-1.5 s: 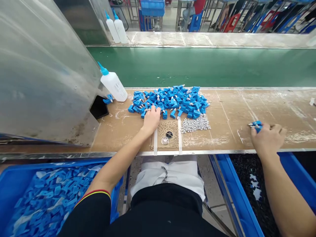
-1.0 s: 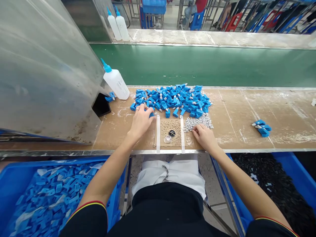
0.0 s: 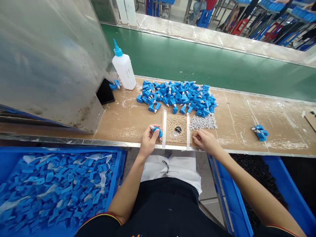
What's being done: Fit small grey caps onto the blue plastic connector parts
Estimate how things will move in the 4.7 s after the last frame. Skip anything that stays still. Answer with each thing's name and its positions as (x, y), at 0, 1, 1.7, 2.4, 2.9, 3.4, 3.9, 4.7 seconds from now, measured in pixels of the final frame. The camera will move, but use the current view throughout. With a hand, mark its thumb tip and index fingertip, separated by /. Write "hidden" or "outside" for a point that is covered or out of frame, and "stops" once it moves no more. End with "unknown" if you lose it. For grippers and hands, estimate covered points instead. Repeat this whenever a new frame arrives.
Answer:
blue plastic connector: (157, 132) (159, 132) (169, 142) (169, 141) (171, 139) (217, 132) (259, 135) (259, 135)
blue plastic connector: hidden hidden hidden hidden hidden hidden (159, 107) (161, 135)
left hand: (160, 129)/(160, 128) (162, 130)/(163, 128) (171, 143)/(167, 137) (172, 143)/(172, 139) (176, 139)/(174, 133) (164, 114)/(170, 110) (157, 105)/(160, 107) (164, 134)/(162, 133)
right hand: (195, 137)/(196, 140) (176, 132)/(177, 136) (173, 139)/(172, 141) (174, 141)/(173, 145) (176, 143)/(175, 142) (215, 134)/(220, 127) (214, 129)/(213, 128) (204, 131)/(204, 134)

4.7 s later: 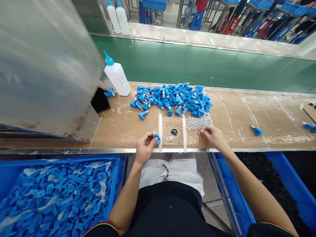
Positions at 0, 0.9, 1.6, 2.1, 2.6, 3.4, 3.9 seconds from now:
blue plastic connector: (157, 138) (157, 140) (158, 139) (158, 140) (158, 141) (164, 149) (164, 150)
left hand: (159, 137)/(157, 137) (160, 140)/(159, 138) (159, 140)/(160, 138) (159, 140)/(160, 139) (160, 140)/(160, 139) (165, 150)/(163, 144) (165, 150)/(166, 148)
right hand: (200, 131)/(201, 134) (187, 136)/(189, 140) (186, 139)/(188, 141) (175, 135)/(176, 139) (170, 135)/(173, 138) (168, 146)/(168, 150) (169, 148)/(167, 153)

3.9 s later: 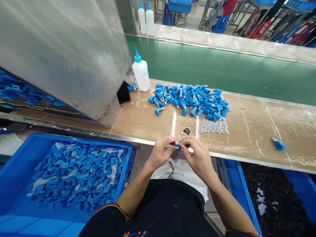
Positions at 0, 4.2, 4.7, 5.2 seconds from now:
white squeeze bottle with blue nozzle: (141, 75) (180, 126) (173, 131) (152, 124)
left hand: (179, 146)/(179, 144) (173, 134)/(175, 121) (170, 140)/(166, 126) (155, 127)/(151, 117)

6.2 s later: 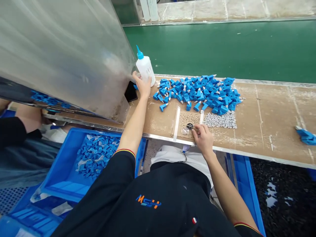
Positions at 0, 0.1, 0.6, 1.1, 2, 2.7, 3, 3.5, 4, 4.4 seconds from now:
right hand: (193, 129)/(193, 127) (193, 129)/(192, 127) (194, 128)/(193, 126) (202, 131)/(200, 133) (194, 136)/(191, 135) stops

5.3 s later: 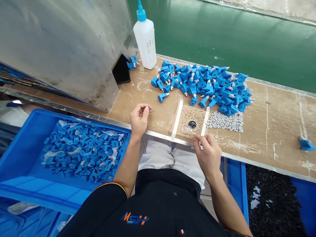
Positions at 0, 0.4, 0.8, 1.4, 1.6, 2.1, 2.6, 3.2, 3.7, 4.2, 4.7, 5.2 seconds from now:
blue plastic connector: (162, 97) (162, 97) (162, 97) (162, 97) (162, 97) (162, 97) (162, 97) (163, 97) (171, 114) (169, 124) stops
right hand: (196, 138)/(192, 137) (197, 138)/(192, 137) (197, 138)/(192, 137) (195, 140)/(190, 138) (196, 139)/(191, 137) (196, 139)/(193, 137) (198, 130)/(194, 129) (221, 140)/(219, 137) (216, 132)/(213, 132) (212, 129)/(212, 133) (215, 131)/(214, 133) (214, 133)/(213, 137)

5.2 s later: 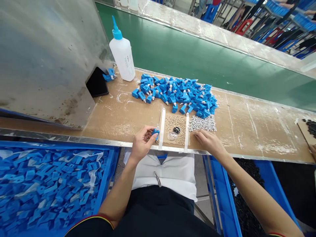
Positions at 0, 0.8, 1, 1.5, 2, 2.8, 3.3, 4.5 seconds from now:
blue plastic connector: (156, 134) (156, 133) (156, 133) (155, 133) (155, 133) (154, 133) (154, 134) (156, 143)
left hand: (157, 134)/(156, 131) (157, 134)/(156, 132) (157, 135)/(156, 131) (157, 135)/(156, 132) (157, 134)/(157, 132) (156, 134)/(157, 132) (157, 135)/(156, 133) (159, 144)/(156, 139)
right hand: (196, 135)/(195, 139) (195, 135)/(192, 136) (195, 135)/(194, 137) (191, 137)/(192, 141) (191, 138)/(192, 141) (175, 133)/(177, 137) (187, 138)/(188, 142) (184, 144)/(184, 148)

